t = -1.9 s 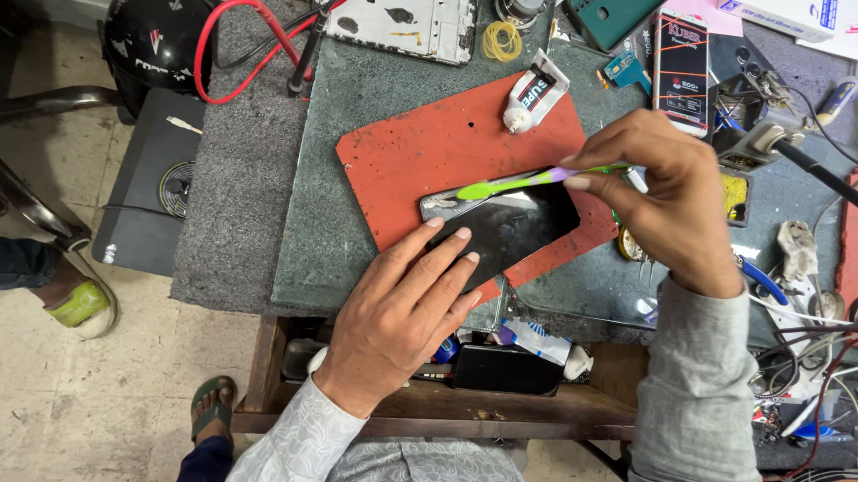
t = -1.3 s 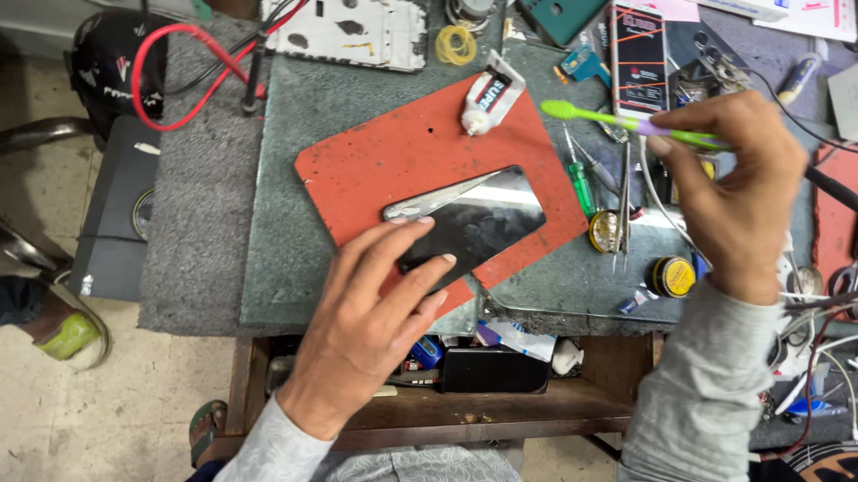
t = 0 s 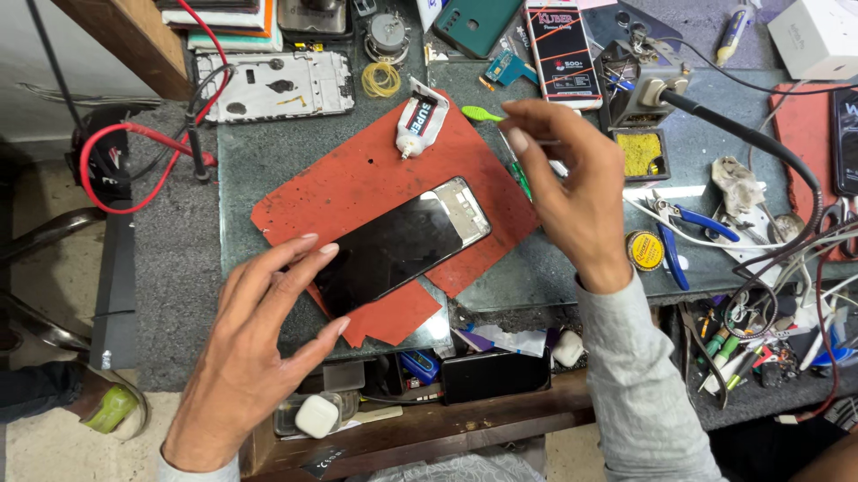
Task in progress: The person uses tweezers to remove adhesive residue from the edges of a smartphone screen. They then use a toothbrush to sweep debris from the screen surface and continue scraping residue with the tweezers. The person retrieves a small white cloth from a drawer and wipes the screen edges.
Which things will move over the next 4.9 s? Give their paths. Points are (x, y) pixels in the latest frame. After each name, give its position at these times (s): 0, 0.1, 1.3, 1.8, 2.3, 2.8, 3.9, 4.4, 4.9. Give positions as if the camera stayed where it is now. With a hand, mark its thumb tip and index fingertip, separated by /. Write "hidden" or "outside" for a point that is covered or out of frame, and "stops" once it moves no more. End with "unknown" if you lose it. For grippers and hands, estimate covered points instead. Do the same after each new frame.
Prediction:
black smartphone screen: (386, 254) (386, 254) (372, 230) stops
purple notebook: (472, 341) (472, 341) (472, 341) (472, 341) (472, 341) (472, 341) (472, 341) (501, 343) (462, 358)
white packet with blue print: (515, 340) (515, 340) (515, 340) (515, 340) (384, 364) (401, 366) stops
left hand: (341, 329)/(330, 247) (332, 332)/(314, 259) (393, 402)/(408, 370) (434, 362)/(409, 358) (396, 454)/(380, 437) (449, 439)/(448, 416) (437, 425)/(442, 405) (438, 421)/(440, 403) (427, 405)/(422, 392)
right hand: (515, 140)/(510, 109) (501, 112)/(495, 85) (552, 368)/(561, 336) (555, 336)/(572, 324) (436, 379)/(434, 340) (559, 325)/(565, 312) (519, 344)/(542, 333) (538, 324)/(540, 292) (502, 343)/(494, 338)

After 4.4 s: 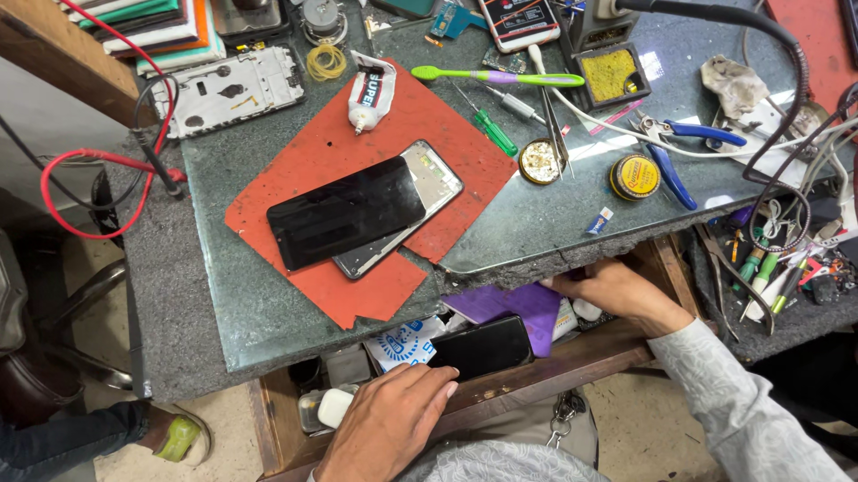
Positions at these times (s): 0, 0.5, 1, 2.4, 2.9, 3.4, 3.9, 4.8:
purple notebook: (512, 308) (463, 329) (451, 339) (377, 336) (380, 337) (382, 339) (384, 346) (430, 362)
small orange and white box: hidden hidden (537, 342) (537, 342) (532, 349) (567, 317) (560, 322) (587, 324)
left hand: (448, 391)/(450, 374) (433, 377)/(424, 365) (391, 385)/(420, 346) (314, 402)/(332, 374) (311, 409)/(329, 376) (311, 402)/(328, 376) (301, 413)/(321, 383) (397, 381)/(376, 358)
right hand: (548, 282)/(547, 251) (507, 306)/(502, 304) (453, 366)/(432, 346) (561, 321)/(568, 304) (519, 342)/(501, 321) (611, 298)/(607, 305) (532, 306)/(571, 297) (520, 234)/(500, 205)

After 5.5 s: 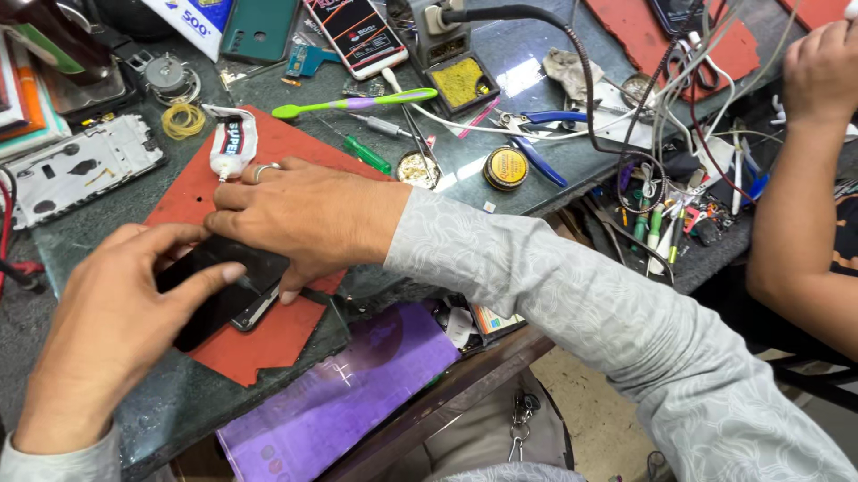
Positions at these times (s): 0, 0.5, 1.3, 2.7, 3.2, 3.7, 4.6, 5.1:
black smartphone screen: (221, 284) (257, 295) (272, 309) (199, 265) (211, 271) stops
small white cloth: hidden hidden hidden hidden (313, 389) (315, 405) (312, 406) (307, 419)
left hand: (230, 274)/(197, 237) (243, 276)/(226, 236) (217, 360)/(197, 342) (160, 327)/(115, 212) (186, 398)/(176, 341) (280, 405)/(280, 402) (290, 419)/(270, 380) (281, 416)/(259, 386)
right hand: (301, 298)/(211, 227) (310, 273)/(249, 226) (410, 282)/(419, 258) unknown

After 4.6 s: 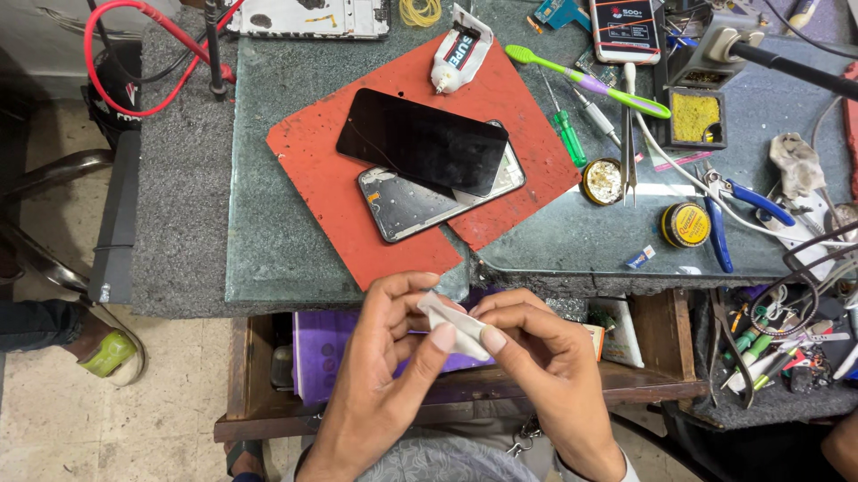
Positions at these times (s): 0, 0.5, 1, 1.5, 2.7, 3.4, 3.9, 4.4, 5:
small white cloth: (456, 328) (449, 338) (460, 340) (492, 313) (404, 232) stops
left hand: (442, 331)/(430, 282) (436, 323)/(421, 283) (436, 338)/(463, 313) (483, 349)/(477, 337) (400, 263)/(347, 185) stops
right hand: (488, 335)/(476, 332) (470, 335)/(461, 330) (478, 344)/(464, 341) (486, 318)/(479, 296) (442, 248)/(406, 221) (438, 238)/(397, 217) (438, 239)/(397, 222) stops

